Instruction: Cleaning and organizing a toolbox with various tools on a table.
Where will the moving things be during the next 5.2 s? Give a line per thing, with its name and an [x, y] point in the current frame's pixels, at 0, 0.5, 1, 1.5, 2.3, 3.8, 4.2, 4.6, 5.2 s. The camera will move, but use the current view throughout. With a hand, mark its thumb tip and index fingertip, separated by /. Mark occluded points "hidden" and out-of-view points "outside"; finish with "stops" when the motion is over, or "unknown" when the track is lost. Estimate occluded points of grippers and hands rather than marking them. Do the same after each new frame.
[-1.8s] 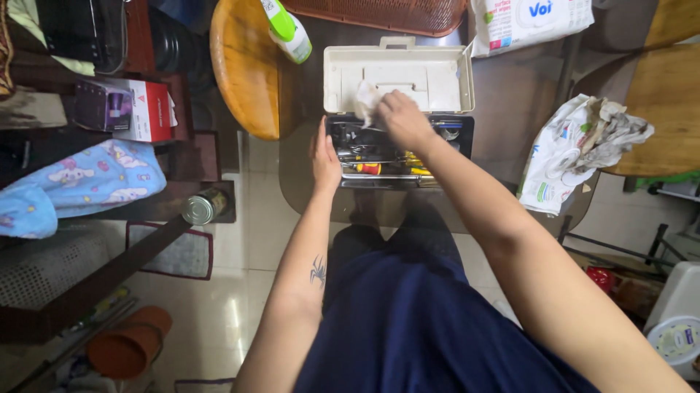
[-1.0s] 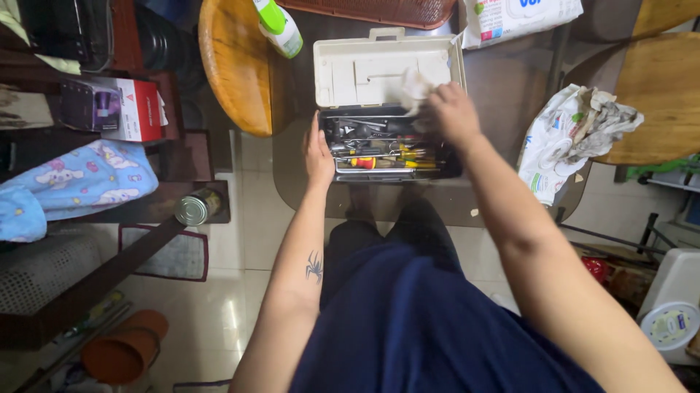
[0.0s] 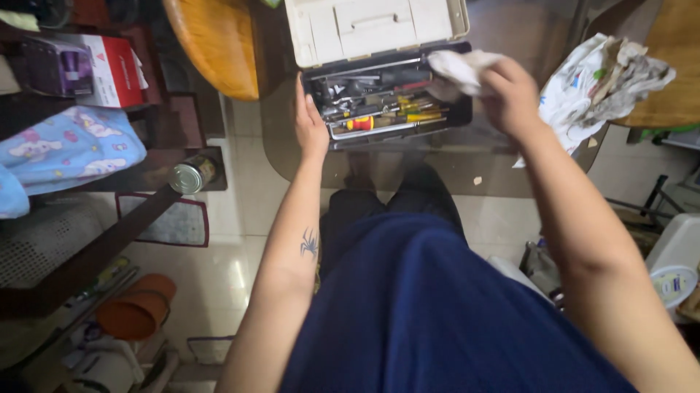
soiled white wet wipe: [462, 70] [411, 132] [386, 134] [381, 139] [334, 144] [458, 145] [384, 138] stops
right hand: [482, 89]/[482, 79] [413, 155]/[409, 142] [407, 150]/[397, 138] [402, 156]/[392, 141] [354, 166]/[346, 149] [468, 159]/[464, 155] [404, 160]/[396, 144] [408, 154]/[401, 141] [408, 156]/[400, 143]

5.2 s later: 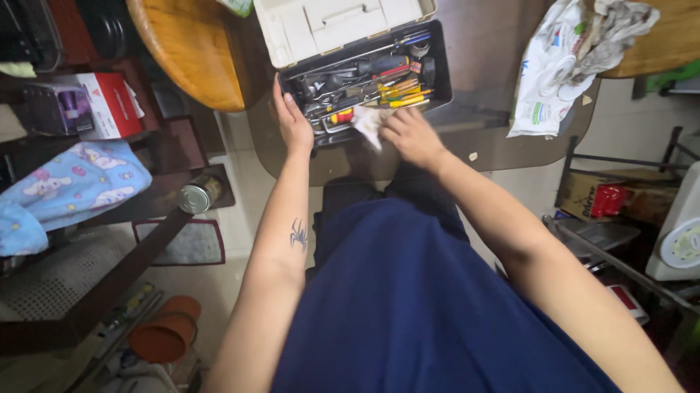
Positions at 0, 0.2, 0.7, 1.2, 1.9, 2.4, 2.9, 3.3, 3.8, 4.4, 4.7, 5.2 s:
black toolbox with cream lid: [359, 57] [356, 61] [362, 71] [371, 78] [372, 79] [374, 76] [368, 68] [371, 71] [389, 72] [390, 69] [389, 71] [391, 86]
soiled white wet wipe: [370, 123] [386, 117] [425, 113] [418, 140] [446, 96] [450, 127] [456, 106] [469, 39] [429, 41] [331, 47] [330, 44] [399, 56]
left hand: [286, 95]/[277, 75] [287, 95]/[279, 75] [292, 96]/[283, 76] [300, 98]/[294, 77] [301, 101]/[296, 85] [301, 101]/[296, 83] [297, 100]/[289, 83] [298, 99]/[292, 86] [308, 30]/[312, 36] [300, 38]/[305, 36] [301, 41]/[303, 41] [307, 43]/[302, 46]
right hand: [391, 139]/[381, 128] [410, 133]/[394, 118] [451, 129]/[443, 116] [442, 148]/[435, 139] [442, 104]/[444, 81] [463, 119]/[438, 121] [454, 126]/[447, 121] [466, 50]/[455, 58] [428, 62]/[425, 47] [327, 94]/[318, 59] [322, 92]/[324, 55] [446, 52]/[436, 41]

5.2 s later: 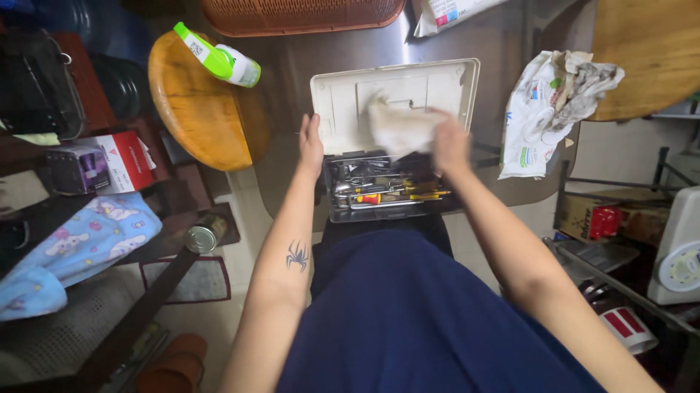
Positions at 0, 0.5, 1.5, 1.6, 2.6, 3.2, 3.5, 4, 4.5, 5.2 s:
soiled white wet wipe: [399, 127] [438, 96] [400, 86] [400, 93] [369, 117] [345, 98] [359, 90] [433, 86] [401, 85] [318, 120]
left hand: [314, 117]/[308, 114] [311, 100]/[323, 107] [308, 105]/[316, 108] [308, 105]/[312, 103] [304, 105]/[311, 103] [305, 106]/[310, 101] [305, 106]/[315, 113] [307, 106]/[318, 106] [301, 106]/[311, 100] [298, 106]/[315, 100]
right hand: [442, 126]/[432, 113] [440, 96]/[450, 79] [388, 102]/[377, 82] [384, 109]/[373, 91] [375, 121]/[366, 104] [358, 119]/[344, 99] [372, 108]/[365, 85] [451, 99]/[449, 79] [401, 95]/[406, 77] [333, 138]/[317, 124]

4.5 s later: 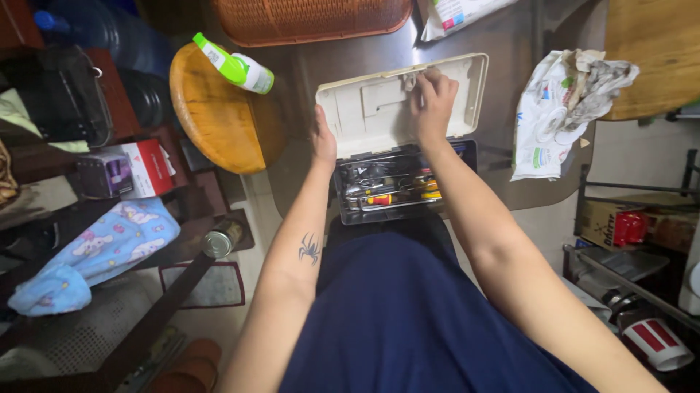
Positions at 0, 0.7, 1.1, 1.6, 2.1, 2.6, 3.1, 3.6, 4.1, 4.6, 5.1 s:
soiled white wet wipe: [413, 83] [334, 120] [341, 139] [437, 130] [375, 139] [510, 178] [484, 177] [484, 192] [385, 233] [461, 178] [433, 193]
left hand: [317, 108]/[326, 103] [314, 108]/[330, 103] [313, 107]/[330, 106] [317, 109]/[328, 103] [327, 106]/[331, 108] [349, 116]/[350, 116] [347, 158]/[346, 155] [346, 169]/[343, 167] [338, 178]/[335, 177] [347, 175]/[340, 171] [351, 177]/[354, 177]
right hand: [414, 93]/[419, 75] [348, 137]/[332, 125] [356, 160]/[337, 153] [448, 148]/[430, 132] [383, 157]/[376, 148] [518, 177]/[517, 165] [483, 188]/[482, 177] [485, 186]/[482, 174] [390, 225]/[395, 216] [464, 194]/[467, 181] [436, 207]/[430, 194]

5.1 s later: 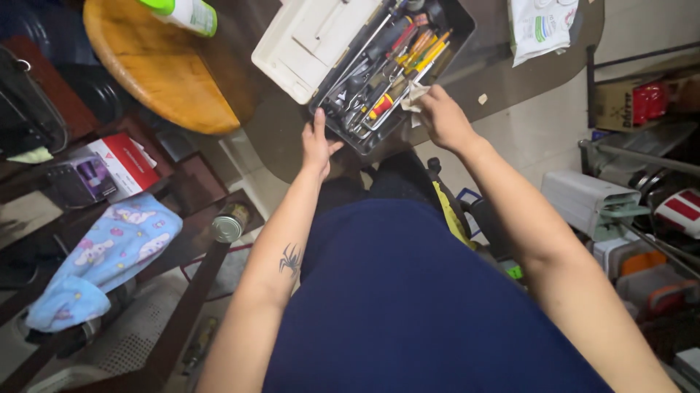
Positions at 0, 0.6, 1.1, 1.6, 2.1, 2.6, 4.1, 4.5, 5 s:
black toolbox with cream lid: [366, 57] [368, 54] [373, 47] [370, 47] [372, 44] [369, 57] [371, 38] [381, 39] [380, 36]
soiled white wet wipe: [415, 100] [403, 89] [361, 141] [356, 138] [358, 135] [398, 123] [455, 61] [392, 139] [468, 59]
left hand: [319, 109]/[326, 111] [318, 106]/[322, 109] [320, 104]/[323, 109] [317, 103]/[323, 110] [318, 105]/[323, 110] [321, 111]/[318, 120] [363, 134]/[344, 119] [289, 75]/[298, 66] [265, 81]/[277, 55]
right hand: [422, 116]/[412, 103] [410, 109]/[407, 97] [374, 159]/[363, 150] [364, 155]/[366, 148] [366, 158]/[365, 149] [396, 132]/[397, 109] [448, 76]/[458, 40] [395, 136]/[390, 121] [470, 65]/[465, 38]

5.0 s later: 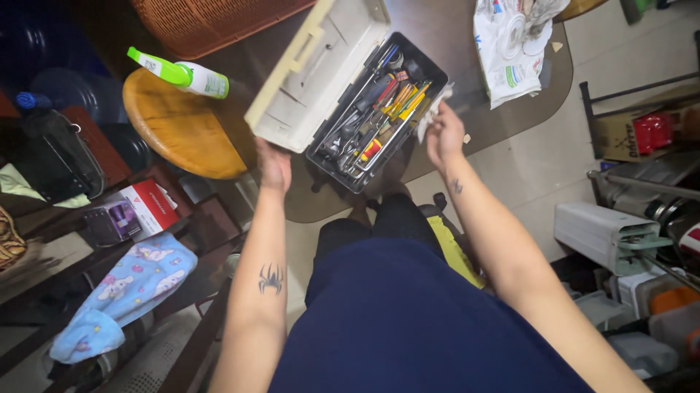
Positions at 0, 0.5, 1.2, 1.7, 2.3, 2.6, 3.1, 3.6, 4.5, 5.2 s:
black toolbox with cream lid: [354, 96] [375, 103] [380, 113] [381, 112] [379, 110] [379, 106] [377, 112] [395, 118] [379, 125] [361, 100]
soiled white wet wipe: [433, 111] [411, 135] [446, 84] [422, 112] [436, 68] [402, 49] [399, 36] [455, 69] [322, 69] [416, 114]
left hand: [253, 140]/[266, 116] [347, 184]/[318, 148] [366, 197]/[346, 168] [364, 189]/[337, 158] [365, 186]/[326, 139] [370, 180]/[331, 128] [389, 172]/[340, 122] [354, 169]/[365, 94] [379, 129]/[314, 154] [363, 103]/[305, 81]
right hand: [435, 117]/[429, 94] [422, 134]/[415, 125] [438, 110]/[440, 92] [418, 132]/[420, 114] [437, 95]/[431, 80] [416, 84]/[402, 64] [415, 72]/[396, 48] [467, 94]/[449, 77] [341, 82]/[319, 76] [422, 142]/[410, 119]

